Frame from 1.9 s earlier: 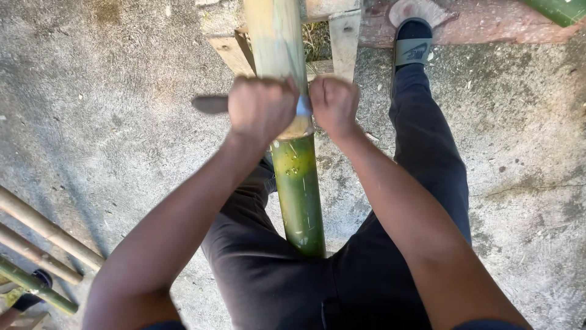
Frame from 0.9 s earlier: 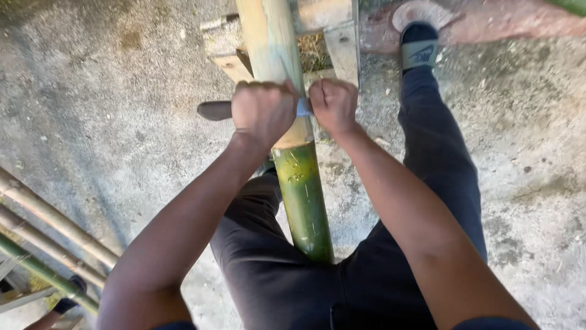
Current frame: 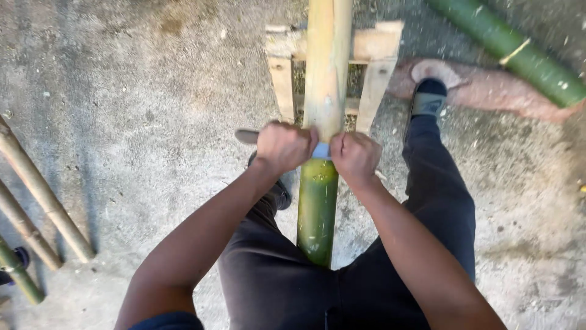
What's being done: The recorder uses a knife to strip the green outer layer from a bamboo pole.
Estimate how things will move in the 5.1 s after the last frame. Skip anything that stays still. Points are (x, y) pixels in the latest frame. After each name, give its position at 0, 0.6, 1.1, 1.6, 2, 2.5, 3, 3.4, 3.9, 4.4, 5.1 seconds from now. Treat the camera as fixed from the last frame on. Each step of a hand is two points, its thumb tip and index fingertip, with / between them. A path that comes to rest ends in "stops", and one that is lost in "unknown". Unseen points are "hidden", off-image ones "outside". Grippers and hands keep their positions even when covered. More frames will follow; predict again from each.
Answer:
large knife with dark handle: (307, 148) (309, 133) (302, 170) (333, 152) (427, 135) (380, 129) (360, 127) (405, 81) (389, 66) (370, 78) (372, 204)
long partly peeled bamboo pole: (320, 161) (320, 161) (320, 161) (320, 161) (318, 156) (329, 170) (323, 172) (354, 171) (356, 155) (343, 119) (341, 140)
weathered gray-brown wooden sawhorse: hidden hidden hidden (252, 313) (252, 313) (252, 313) (252, 313) (252, 313) (285, 317) (264, 329) (287, 243)
left hand: (310, 123)/(296, 136) (313, 123)/(297, 138) (308, 160)/(300, 160) (316, 182)/(344, 185) (319, 186)/(288, 161) (322, 201)/(313, 179) (309, 174)/(307, 171) (243, 267)/(230, 256) outside/(306, 326) outside/(275, 326) (328, 216)/(311, 195)
right hand: (341, 122)/(342, 141) (339, 124)/(346, 137) (329, 152)/(339, 168) (347, 211)/(327, 189) (389, 163)/(386, 171) (351, 166)/(356, 167) (345, 153)/(344, 153) (382, 117)/(386, 129) (359, 101)/(376, 101) (347, 121)/(350, 113) (344, 240)/(353, 241)

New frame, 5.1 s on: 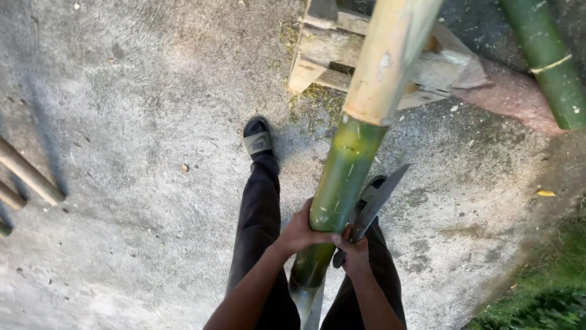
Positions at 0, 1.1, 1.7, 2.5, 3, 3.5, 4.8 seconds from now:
large knife with dark handle: (371, 209) (401, 169) (412, 128) (421, 126) (428, 116) (414, 122) (416, 186)
long partly peeled bamboo pole: (359, 138) (353, 142) (360, 144) (364, 147) (372, 135) (364, 143) (346, 165)
pale wooden sawhorse: (353, 60) (353, 60) (359, 46) (351, 65) (353, 67) (353, 61) (339, 76)
left hand: (336, 237)/(316, 197) (309, 93)/(305, 39) (338, 68)/(354, 35) (319, 89)/(326, 68) (322, 86)/(333, 61) (336, 92)/(340, 58) (338, 232)/(328, 182)
right hand: (337, 239)/(345, 240) (373, 195)/(368, 200) (366, 175)/(372, 168) (371, 185)/(366, 156) (380, 172)/(369, 157) (371, 176)/(362, 158) (410, 210)/(406, 209)

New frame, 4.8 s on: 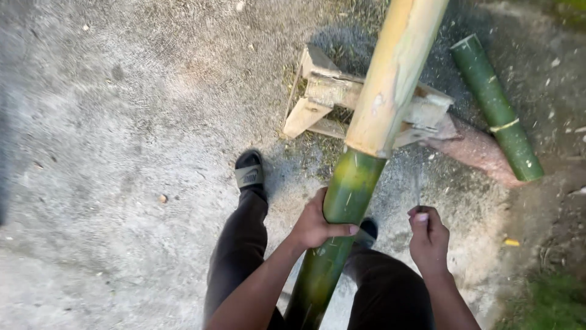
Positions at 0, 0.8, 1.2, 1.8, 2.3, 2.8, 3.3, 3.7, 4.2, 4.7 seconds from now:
large knife with dark handle: (418, 194) (387, 184) (433, 120) (446, 100) (409, 160) (406, 141) (414, 140) (413, 138) (425, 99) (462, 61)
long partly peeled bamboo pole: (360, 165) (375, 161) (383, 158) (382, 156) (382, 161) (383, 167) (381, 167) (382, 165) (386, 156) (385, 154)
left hand: (355, 234)/(337, 192) (374, 226)/(347, 183) (383, 226)/(352, 188) (387, 222)/(359, 190) (390, 223)/(357, 185) (392, 221)/(360, 186) (391, 220)/(360, 189) (394, 220)/(364, 190) (393, 219)/(363, 189) (393, 218)/(365, 185)
right hand: (416, 216)/(411, 219) (406, 196)/(437, 190) (433, 166)/(464, 178) (445, 152)/(487, 160) (428, 175)/(468, 174) (413, 171)/(465, 172) (429, 165)/(483, 166) (431, 164)/(481, 157) (441, 129)/(503, 130) (496, 100)/(553, 101)

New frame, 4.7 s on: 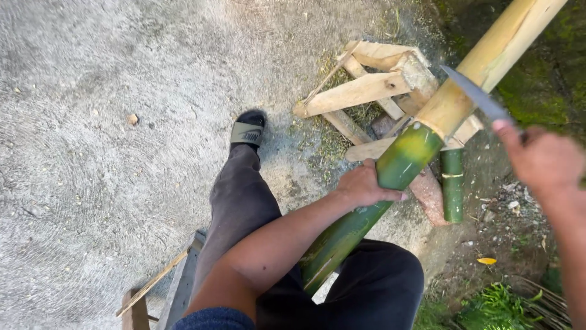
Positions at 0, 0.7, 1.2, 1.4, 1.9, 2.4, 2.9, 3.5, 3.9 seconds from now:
large knife with dark handle: (483, 101) (400, 180) (393, 170) (488, 115) (505, 103) (473, 102) (426, 142) (436, 134) (475, 100)
left hand: (407, 200)/(373, 173) (395, 201)/(364, 173) (396, 203)/(374, 168) (398, 202)/(368, 174) (402, 203)/(372, 173) (401, 208)/(376, 193) (403, 206)/(373, 188) (403, 206)/(373, 193) (405, 205)/(373, 187)
right hand: (501, 134)/(525, 150) (410, 191)/(425, 199) (411, 177)/(429, 185) (482, 141)/(468, 169) (509, 125)/(524, 149) (485, 123)/(510, 149) (440, 157)/(481, 163) (450, 156)/(491, 164) (490, 119)/(523, 143)

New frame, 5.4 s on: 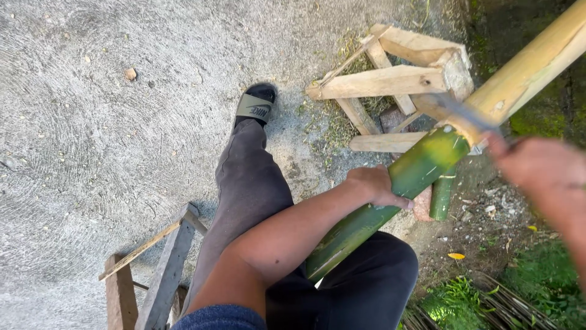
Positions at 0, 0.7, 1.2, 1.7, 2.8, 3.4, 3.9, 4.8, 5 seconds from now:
large knife with dark handle: (476, 119) (431, 151) (449, 140) (419, 166) (460, 133) (423, 158) (477, 112) (438, 137) (441, 131)
long partly peeled bamboo pole: (437, 151) (436, 151) (428, 160) (433, 153) (434, 156) (430, 156) (434, 154) (424, 160) (427, 157)
right hand: (492, 139)/(513, 168) (446, 160)/(486, 189) (451, 153)/(492, 182) (442, 159)/(489, 185) (468, 137)/(510, 165) (440, 164)/(484, 189) (477, 128)/(524, 149) (443, 145)/(488, 172) (439, 143)/(489, 170)

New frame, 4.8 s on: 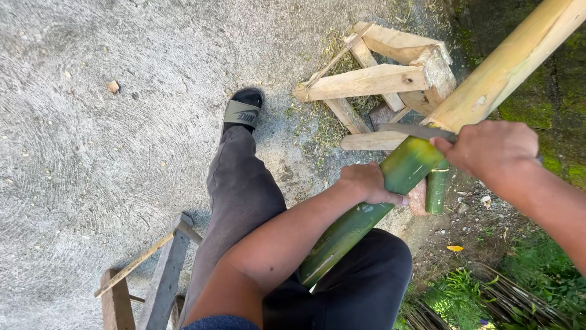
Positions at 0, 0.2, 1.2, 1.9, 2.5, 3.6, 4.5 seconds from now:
large knife with dark handle: (430, 133) (433, 127) (420, 144) (427, 135) (438, 129) (415, 144) (447, 117)
long partly peeled bamboo pole: (418, 156) (420, 152) (416, 149) (413, 153) (413, 151) (414, 147) (418, 142)
left hand: (409, 208)/(373, 185) (408, 207)/(374, 185) (408, 203)/(370, 179) (407, 201)/(370, 179) (408, 199)/(372, 174) stops
right hand: (435, 141)/(481, 166) (432, 139)/(483, 164) (447, 162)/(458, 153) (458, 158)/(479, 152) (460, 144)/(480, 141) (440, 152)/(457, 146) (475, 123)/(489, 125)

